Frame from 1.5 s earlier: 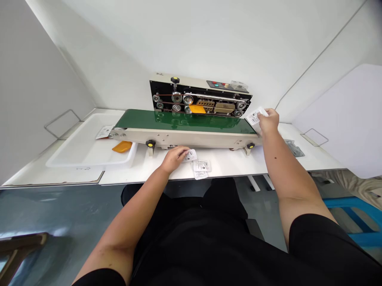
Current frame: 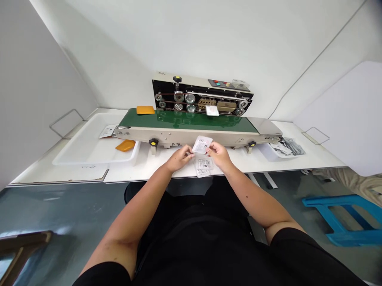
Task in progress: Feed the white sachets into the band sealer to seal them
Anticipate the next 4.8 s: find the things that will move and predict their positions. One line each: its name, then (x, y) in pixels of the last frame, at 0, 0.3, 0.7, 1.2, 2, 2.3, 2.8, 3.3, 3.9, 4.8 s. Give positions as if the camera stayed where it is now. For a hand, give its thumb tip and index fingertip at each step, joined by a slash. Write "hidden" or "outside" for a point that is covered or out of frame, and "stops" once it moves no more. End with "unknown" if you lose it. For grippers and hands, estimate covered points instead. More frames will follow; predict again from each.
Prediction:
white sachet: (202, 145) (257, 109) (242, 111) (204, 105) (204, 105) (204, 105) (204, 105) (204, 105) (204, 105) hidden
white sachet: (204, 164) (204, 164) (204, 162) (199, 150) (248, 114) (246, 114) (234, 111) stops
white sachet: (203, 172) (203, 172) (203, 172) (203, 172) (205, 165) (204, 167) (198, 150) (202, 153) (255, 111) (141, 108)
left hand: (195, 156)/(193, 153) (199, 172)/(203, 159) (198, 168)/(201, 159) (196, 156)/(195, 144) (199, 174)/(205, 159) (198, 178)/(206, 164) (196, 152)/(196, 154) (198, 159)/(195, 160) (198, 160)/(196, 161) (195, 159)/(193, 161)
right hand: (206, 147)/(207, 147) (259, 114)/(259, 112) (250, 111)/(250, 110) (209, 152)/(211, 149) (247, 117)/(248, 115) (250, 112)/(250, 113) (214, 145)/(213, 142) (207, 152)/(205, 148) (256, 113)/(255, 114) (289, 140)/(300, 133)

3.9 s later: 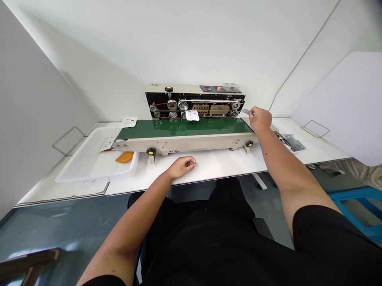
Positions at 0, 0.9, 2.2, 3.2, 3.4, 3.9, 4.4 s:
white sachet: (247, 112) (137, 120) (137, 120) (137, 120) (137, 120) hidden hidden
bunch of white sachets: hidden hidden (283, 132) (309, 125) (257, 127) (218, 171) (214, 173)
left hand: (197, 166)/(195, 166) (193, 165)/(192, 167) (194, 166)/(194, 168) (194, 165)/(194, 167) (195, 164)/(196, 161) (201, 172)/(202, 154) (200, 172)/(201, 157)
right hand: (250, 114)/(249, 114) (287, 136)/(297, 128) (284, 144)/(286, 141) (303, 128)/(315, 124) (246, 151)/(249, 137) (199, 169)/(196, 158) (199, 170)/(199, 156)

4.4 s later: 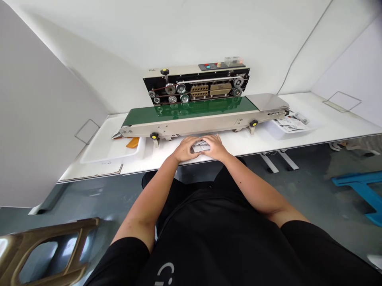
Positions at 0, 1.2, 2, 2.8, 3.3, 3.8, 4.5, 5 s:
bunch of white sachets: (201, 147) (201, 140) (201, 140) (201, 140) (201, 140) (201, 140) (200, 144) (208, 139)
white sachet: hidden (193, 133) (234, 92) stops
white sachet: hidden hidden hidden (195, 137) (233, 101) (235, 93) stops
left hand: (201, 153)/(202, 139) (197, 148)/(195, 141) (198, 148)/(198, 143) (191, 140)/(188, 140) (197, 151)/(196, 137) (198, 151)/(198, 139) (199, 155)/(200, 145) (187, 140)/(189, 141)
right hand: (200, 152)/(199, 139) (198, 137)/(198, 138) (245, 90)/(244, 89) (201, 141)/(201, 133) (239, 103)/(238, 102) (244, 90)/(243, 89) (203, 150)/(201, 143) (196, 147)/(194, 146)

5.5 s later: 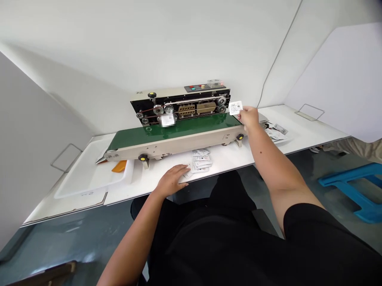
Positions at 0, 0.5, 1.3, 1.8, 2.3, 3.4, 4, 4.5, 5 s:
bunch of white sachets: (202, 160) (202, 160) (202, 160) (202, 160) (202, 160) (184, 169) (180, 169) (174, 167) (174, 167)
white sachet: (236, 107) (216, 109) (216, 109) (216, 109) (216, 109) (216, 109) hidden hidden hidden
white sachet: (186, 174) (191, 177) (174, 165) (233, 107) (218, 111) stops
white sachet: hidden hidden hidden hidden hidden hidden (172, 165) (193, 148) (224, 109)
left hand: (187, 184)/(190, 170) (186, 181)/(189, 179) (169, 170)/(170, 170) (178, 173)/(177, 165) (178, 172)/(178, 168) (185, 179)/(188, 176) (165, 168)/(165, 169) (182, 173)/(180, 163) (186, 190)/(189, 173)
right hand: (238, 112)/(235, 110) (227, 119)/(225, 114) (181, 165)/(179, 170) (230, 116)/(230, 114) unknown

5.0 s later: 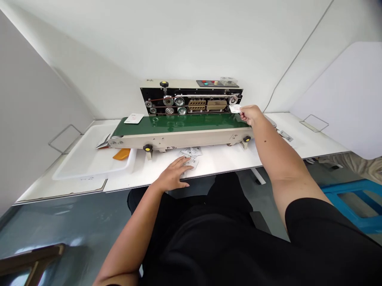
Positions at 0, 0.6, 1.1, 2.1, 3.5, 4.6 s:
white sachet: (235, 108) (219, 111) (219, 111) (219, 111) (219, 111) hidden
white sachet: hidden (179, 161) (239, 112) (216, 111) stops
white sachet: hidden hidden hidden (188, 165) (160, 118) (160, 118)
left hand: (188, 185)/(193, 169) (174, 163)/(178, 162) (190, 176)/(190, 160) (181, 168)/(183, 165) (191, 178)/(195, 171) (175, 162)/(173, 159)
right hand: (236, 107)/(241, 108) (183, 165)/(178, 158) (243, 114)/(242, 114) (188, 168)/(189, 170) (244, 108)/(244, 106) unknown

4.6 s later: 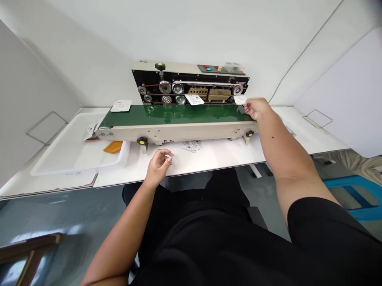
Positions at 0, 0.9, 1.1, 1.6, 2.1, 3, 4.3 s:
bunch of white sachets: (192, 146) (190, 164) (192, 167) hidden hidden hidden hidden
white sachet: hidden hidden (198, 166) (259, 101) (235, 99) (204, 101) (204, 101)
white sachet: hidden hidden hidden (192, 165) (192, 165) (173, 149) (231, 100)
left hand: (172, 157)/(170, 153) (193, 174)/(190, 158) (191, 174)/(190, 160) (189, 171)/(189, 159) (189, 171)/(189, 159) (166, 153)/(170, 155) (167, 153)/(170, 153)

